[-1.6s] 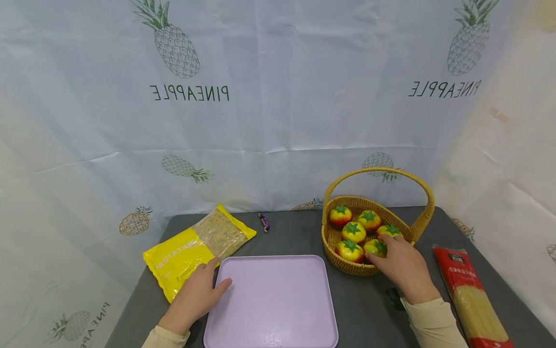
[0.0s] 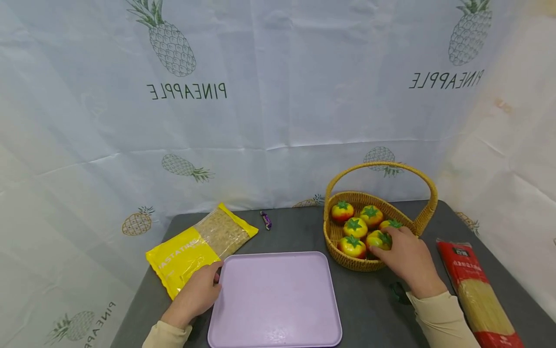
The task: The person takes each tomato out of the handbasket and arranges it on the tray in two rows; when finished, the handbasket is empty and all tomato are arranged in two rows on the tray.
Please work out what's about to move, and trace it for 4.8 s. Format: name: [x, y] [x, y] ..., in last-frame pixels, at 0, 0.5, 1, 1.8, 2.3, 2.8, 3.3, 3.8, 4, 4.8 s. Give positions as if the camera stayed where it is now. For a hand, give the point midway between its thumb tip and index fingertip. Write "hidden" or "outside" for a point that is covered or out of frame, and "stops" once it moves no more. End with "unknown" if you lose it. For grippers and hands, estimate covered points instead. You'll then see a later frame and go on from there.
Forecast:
yellow-red tomato: [378, 242] [379, 239] [356, 232] [262, 258] [241, 271] [241, 272] [240, 274] [238, 275] stops
right hand: [380, 244] [380, 242] [357, 235] [258, 263] [235, 277] [234, 277] [233, 279] [232, 280] [236, 276] [341, 242]

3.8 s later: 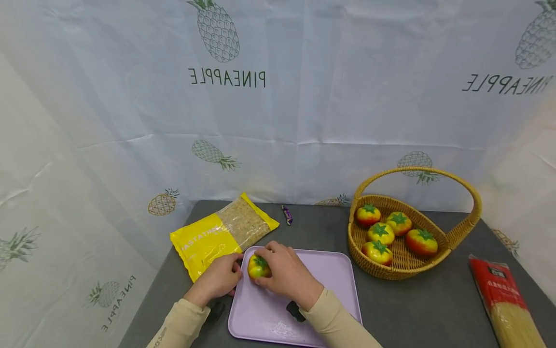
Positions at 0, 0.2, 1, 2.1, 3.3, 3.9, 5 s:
yellow-red tomato: [377, 253] [377, 253] [377, 253] [376, 249] [382, 249] [381, 240] [330, 246]
right hand: [253, 271] [257, 268] [368, 245] [376, 250] [382, 248] [381, 240] [329, 247]

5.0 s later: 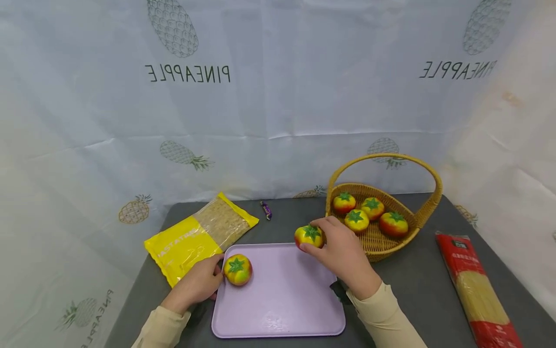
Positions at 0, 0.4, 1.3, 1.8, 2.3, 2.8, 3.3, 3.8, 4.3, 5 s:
yellow-red tomato: [309, 238] [283, 251] [273, 263] stops
right hand: [307, 239] [279, 252] [270, 265] [270, 267] [268, 269] [271, 263] [328, 230] [355, 219] stops

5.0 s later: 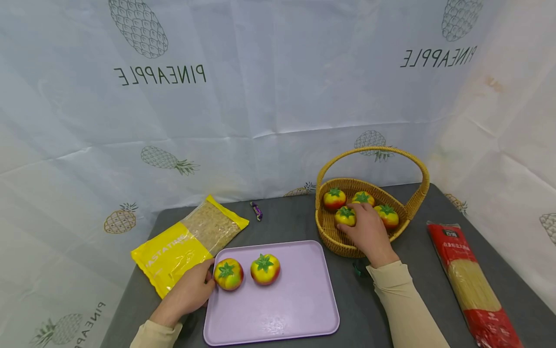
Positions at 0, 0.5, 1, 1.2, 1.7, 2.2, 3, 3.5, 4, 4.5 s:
yellow-red tomato: [345, 217] [345, 217] [342, 214] [331, 216] [311, 237] [304, 258] [302, 261] [304, 263] stops
right hand: [346, 217] [346, 218] [341, 215] [331, 219] [310, 243] [302, 264] stops

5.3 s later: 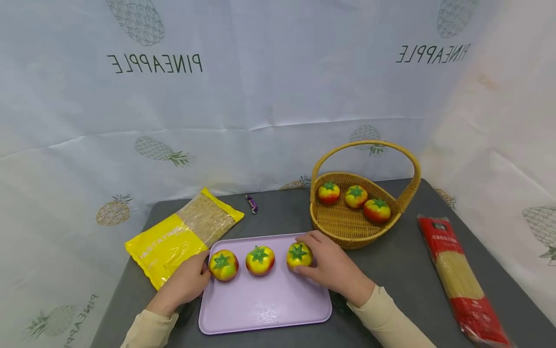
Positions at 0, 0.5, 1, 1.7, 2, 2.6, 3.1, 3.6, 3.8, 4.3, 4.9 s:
yellow-red tomato: [376, 211] [376, 211] [377, 212] [373, 211] [372, 211] [371, 211] [366, 208] [314, 221] [287, 236] [236, 283] [221, 300]
right hand: [296, 259] [348, 227] [376, 215] [373, 213] [372, 214] [370, 214] [362, 210] [309, 225] [282, 242] [228, 290] [212, 309]

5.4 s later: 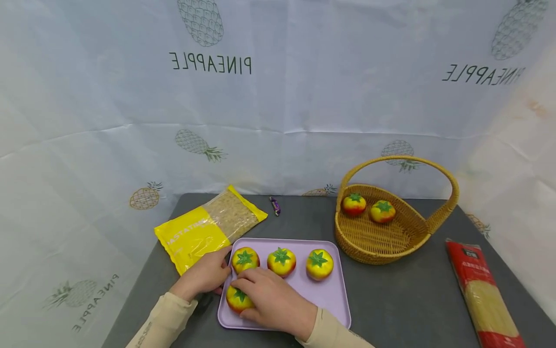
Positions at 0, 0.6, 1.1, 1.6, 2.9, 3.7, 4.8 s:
right hand: [234, 304] [234, 305] [234, 303] [239, 296] [383, 204] [382, 209] [378, 213]

